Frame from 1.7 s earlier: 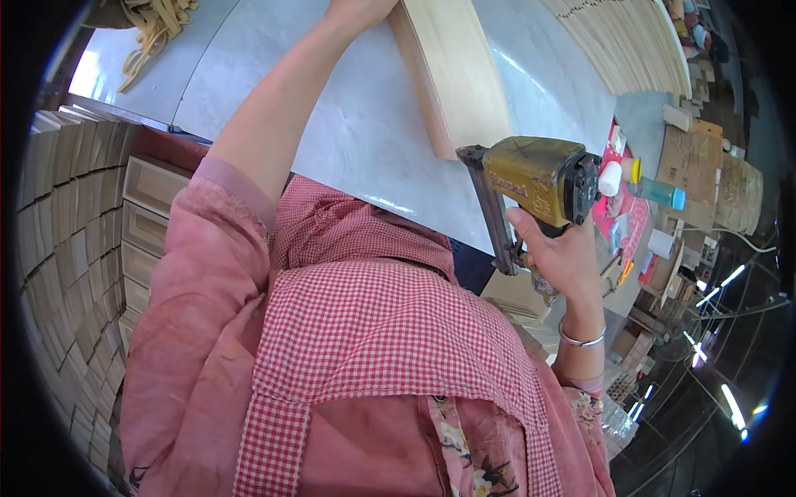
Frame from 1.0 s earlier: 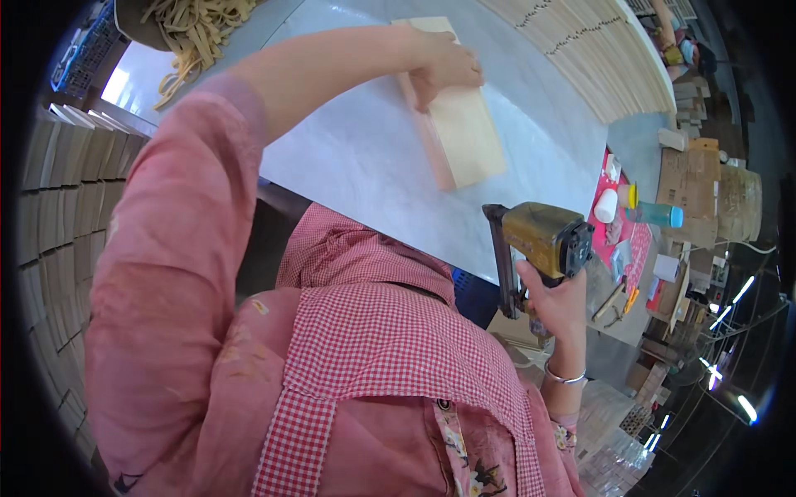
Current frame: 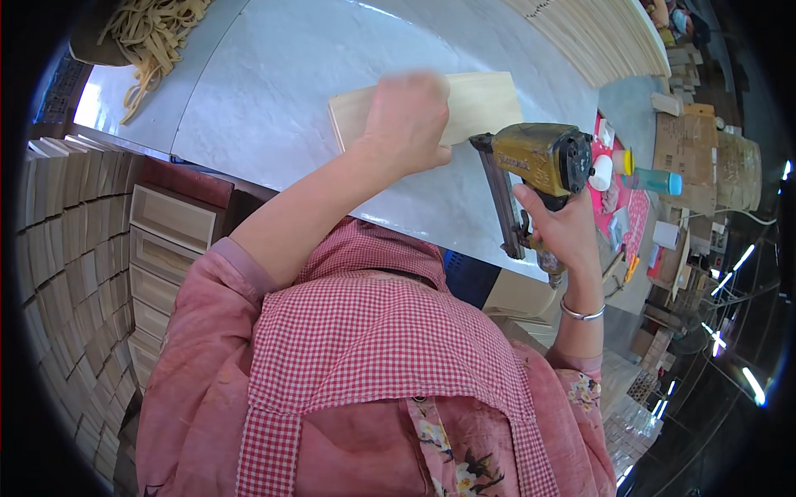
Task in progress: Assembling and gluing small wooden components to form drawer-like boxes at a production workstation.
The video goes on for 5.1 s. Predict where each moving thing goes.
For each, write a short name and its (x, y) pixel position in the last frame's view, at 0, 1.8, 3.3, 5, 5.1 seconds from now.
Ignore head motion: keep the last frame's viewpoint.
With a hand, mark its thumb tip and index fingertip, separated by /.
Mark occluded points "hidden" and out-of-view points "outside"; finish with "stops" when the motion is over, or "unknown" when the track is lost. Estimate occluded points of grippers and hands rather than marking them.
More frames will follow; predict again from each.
open rectangular wooden box: (429, 112) (417, 117) (404, 113) (397, 112) (396, 113)
yellow and black pneumatic nail gun: (535, 170) (429, 199) (455, 158) (590, 248) (590, 248)
left hand: (435, 137)/(427, 86) (377, 171)/(333, 83) (349, 191)/(353, 175) (301, 62)/(300, 72) (300, 59)/(301, 69)
right hand: (520, 191)/(530, 186) (431, 221)/(451, 205) (458, 186)/(474, 175) (495, 95)/(484, 107) (494, 94)/(483, 106)

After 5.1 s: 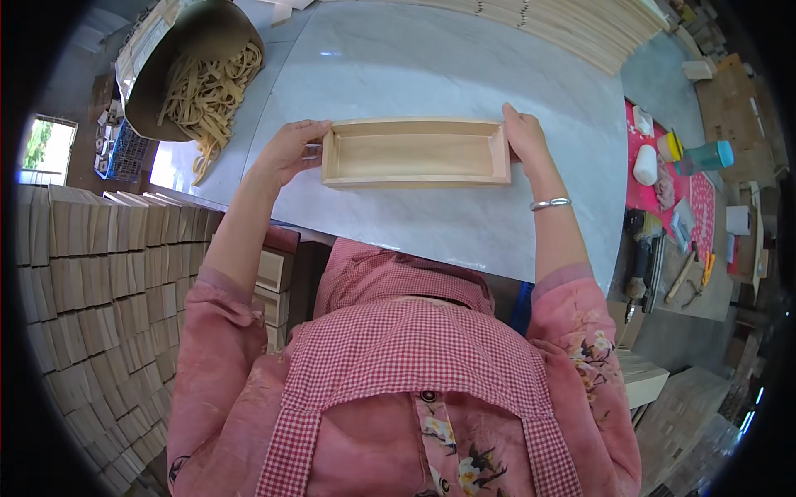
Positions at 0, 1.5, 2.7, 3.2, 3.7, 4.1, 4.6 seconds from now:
open rectangular wooden box: (417, 153) (415, 154) (408, 153) (256, 208) (237, 347) (241, 359) hidden
left hand: (324, 124)/(330, 131) (326, 183)/(327, 178) (325, 190)/(328, 185) (287, 235)/(252, 224) (246, 364)/(240, 363) (261, 354)/(261, 359) (255, 366)/(250, 363)
right hand: (504, 112)/(501, 128) (509, 150)/(515, 180) (483, 126)/(500, 129) (333, 205)/(333, 190) (317, 256)/(316, 242) (328, 263)/(329, 249) (386, 206)/(386, 189)

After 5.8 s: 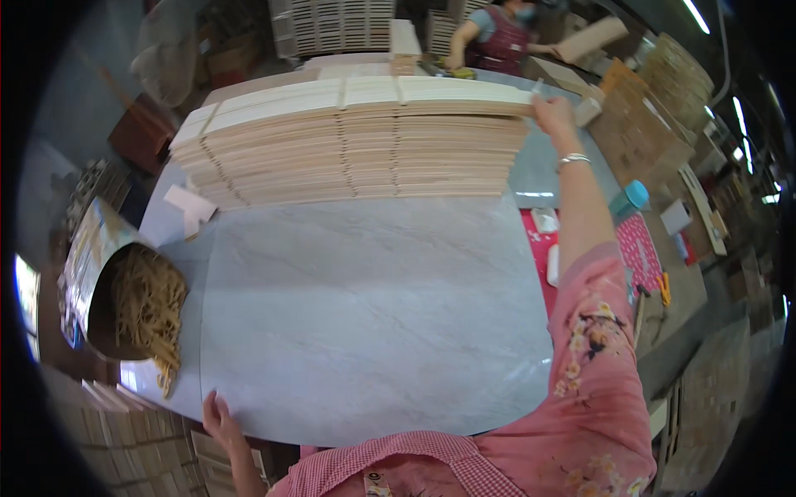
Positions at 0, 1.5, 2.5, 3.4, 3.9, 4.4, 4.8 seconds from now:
grooved pale wooden strip: (345, 97) (361, 357) (374, 328) (371, 301) stops
grooved pale wooden strip: (345, 94) (361, 355) (374, 327) (383, 345) (378, 324) stops
grooved pale wooden strip: (345, 92) (360, 354) (375, 321) (385, 336) stops
grooved pale wooden strip: (345, 89) (360, 353) (373, 325) (382, 344) (388, 353) (387, 387) (385, 379)
left hand: (218, 395)/(216, 387) (316, 392)/(307, 369) (271, 343)/(272, 314) (274, 353)/(275, 322) (288, 366)/(281, 334) (286, 403)/(273, 375) (261, 383)/(229, 346)
right hand: (538, 97)/(541, 114) (549, 343)/(565, 318) (492, 320)/(484, 294) (500, 336)/(492, 311) (499, 354)/(500, 326) (501, 376)/(508, 353) (546, 337)/(555, 322)

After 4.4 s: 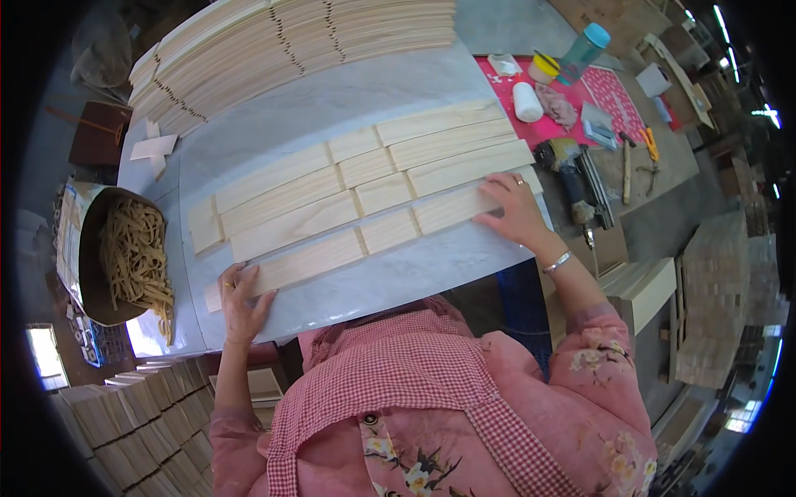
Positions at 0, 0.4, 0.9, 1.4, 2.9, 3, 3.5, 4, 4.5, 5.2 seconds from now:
left hand: (274, 299)/(255, 271) (250, 291)/(211, 263) (245, 291)/(204, 267) (227, 285)/(201, 271) (221, 273)/(219, 252) (221, 270)/(218, 250) (224, 267)/(223, 250) (243, 280)/(221, 249) (247, 297)/(207, 259) (244, 292)/(204, 263)
right hand: (485, 216)/(486, 187) (526, 176)/(532, 159) (523, 176)/(526, 164) (535, 169)/(535, 156) unknown

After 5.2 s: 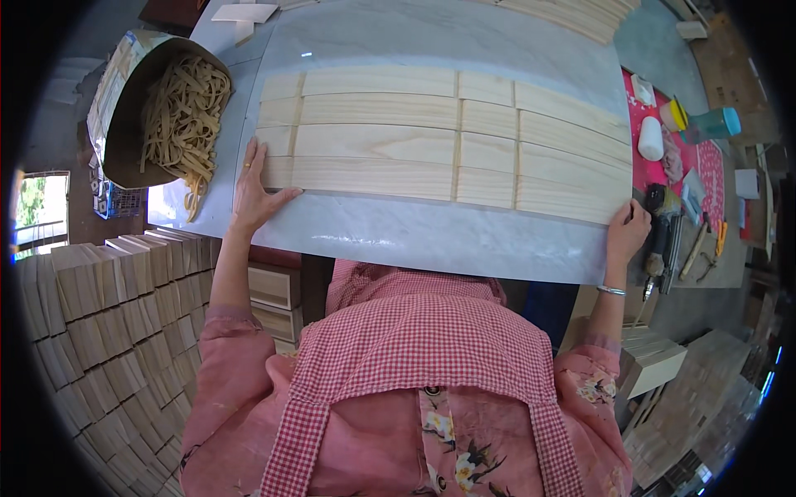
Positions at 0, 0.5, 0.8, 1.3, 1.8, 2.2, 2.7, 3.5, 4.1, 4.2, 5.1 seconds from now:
white glue bottle with red nozzle: (650, 138) (650, 138) (650, 138) (650, 138) (650, 138) (650, 138) (647, 132) (602, 139) (562, 136) (564, 155) (552, 143)
left hand: (296, 190)/(262, 145) (274, 129)/(257, 106) (281, 94)/(265, 85) (282, 97)/(265, 91) (284, 97)/(267, 91) (285, 100)/(267, 92) (283, 102)/(270, 95) (428, 147)/(419, 88) (472, 204)/(472, 131) (471, 204)/(472, 132) (460, 204)/(458, 128)
right hand: (625, 206)/(630, 200) (626, 176)/(634, 164) (621, 153)/(626, 144) (620, 152)/(624, 144) (620, 152)/(626, 144) (620, 153)/(624, 144) (632, 143)/(642, 139) (608, 136)/(618, 144) (569, 132)/(583, 141) (571, 153)/(584, 160) (564, 138)/(569, 139)

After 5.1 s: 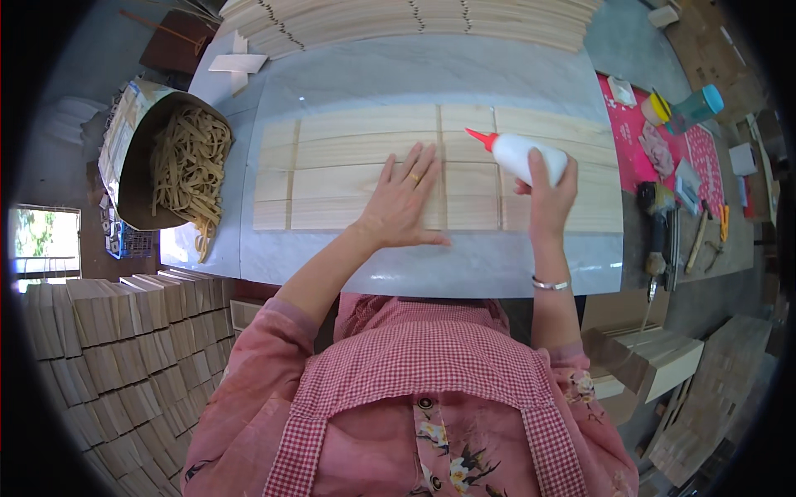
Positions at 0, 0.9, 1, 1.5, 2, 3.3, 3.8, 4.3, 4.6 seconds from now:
yellow and black pneumatic nail gun: (659, 221) (659, 221) (659, 221) (659, 221) (680, 224) (691, 239) stops
white glue bottle with red nozzle: (527, 159) (496, 222) (499, 238) (481, 214) (496, 208) (527, 194) (560, 204) (660, 187) (644, 160)
crumpled pink rag: (657, 150) (657, 150) (657, 150) (657, 150) (657, 150) (675, 160) (670, 156) stops
left hand: (449, 231)/(439, 158) (418, 228)/(406, 163) (418, 225)/(406, 162) (469, 205)/(483, 194) (495, 228)/(491, 201) (523, 205)/(516, 171) (561, 200)/(552, 182) (552, 231)/(557, 167) (546, 217)/(552, 145)
right hand: (537, 152)/(545, 152) (499, 212)/(518, 206) (506, 232)/(521, 225) (578, 212)/(598, 194) (659, 210)/(671, 206) (669, 148)/(670, 156) (553, 222)/(568, 200) (665, 181)/(669, 186) (655, 155)/(652, 166)

